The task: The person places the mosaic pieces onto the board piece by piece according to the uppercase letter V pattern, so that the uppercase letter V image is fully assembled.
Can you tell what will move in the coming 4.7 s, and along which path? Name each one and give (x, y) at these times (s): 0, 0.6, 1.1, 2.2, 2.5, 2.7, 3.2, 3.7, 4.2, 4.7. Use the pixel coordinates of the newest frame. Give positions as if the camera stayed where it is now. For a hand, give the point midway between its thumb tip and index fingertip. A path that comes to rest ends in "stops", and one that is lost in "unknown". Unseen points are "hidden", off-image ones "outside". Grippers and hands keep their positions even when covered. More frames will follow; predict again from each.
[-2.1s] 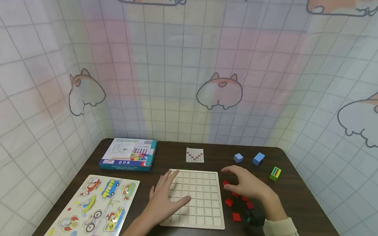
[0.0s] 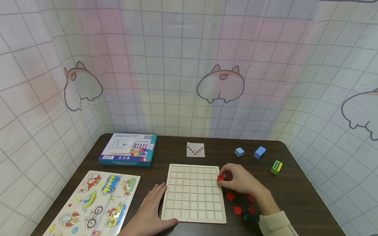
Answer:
red square mosaic tile: (220, 178) (209, 187) (200, 195) (193, 204) stops
right hand: (217, 178) (206, 185) (198, 193) (192, 202) (192, 202) (192, 201) (194, 199) (208, 182) (218, 176) (232, 175)

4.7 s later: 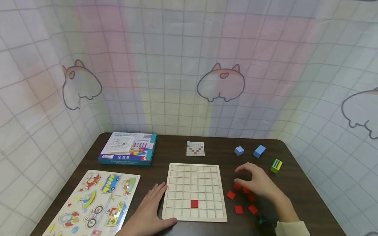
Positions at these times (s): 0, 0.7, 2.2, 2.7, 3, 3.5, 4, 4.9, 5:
red square mosaic tile: (237, 187) (236, 185) (234, 181) (225, 183) (218, 185) (210, 188) (204, 191) (190, 196) (188, 197)
right hand: (233, 174) (235, 180) (230, 178) (221, 180) (215, 183) (208, 186) (202, 189) (189, 194) (187, 194)

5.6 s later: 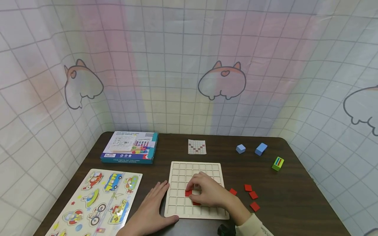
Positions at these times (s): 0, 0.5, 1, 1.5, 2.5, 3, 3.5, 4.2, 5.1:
red square mosaic tile: (233, 192) (233, 192) (233, 192) (233, 192) (233, 192) (233, 192) (231, 191) (231, 184) (218, 181)
right hand: (188, 191) (191, 190) (200, 188) (208, 186) (229, 180) (232, 186) (230, 189) (230, 182) (217, 180)

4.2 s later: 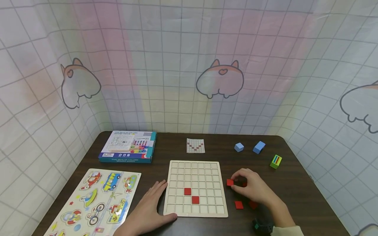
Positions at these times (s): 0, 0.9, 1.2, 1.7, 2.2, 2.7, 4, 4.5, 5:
red square mosaic tile: (230, 182) (217, 180) (210, 180) (202, 181) (194, 182) (184, 183) (180, 184) stops
right hand: (229, 180) (216, 179) (211, 179) (202, 180) (194, 182) (186, 182) (181, 181) (181, 181) (190, 181)

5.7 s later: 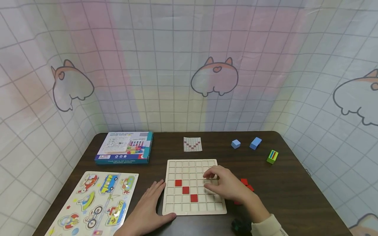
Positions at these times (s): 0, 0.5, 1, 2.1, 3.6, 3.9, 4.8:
red square mosaic tile: (244, 181) (244, 181) (244, 181) (243, 180) (221, 179) (216, 178) (201, 176)
right hand: (203, 179) (223, 174) (233, 176) (237, 178) (216, 178) (212, 178) (197, 176)

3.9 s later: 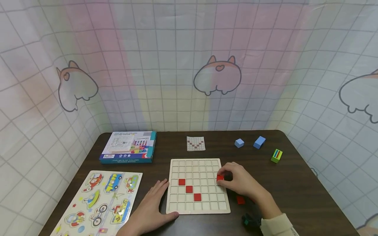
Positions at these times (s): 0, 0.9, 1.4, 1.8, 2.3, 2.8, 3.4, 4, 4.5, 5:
red square mosaic tile: (220, 178) (204, 175) (197, 176) (189, 175) (179, 174) (174, 174) stops
right hand: (215, 177) (200, 175) (194, 176) (186, 174) (176, 173) (173, 173) (172, 173) (174, 173) (186, 177) (198, 178)

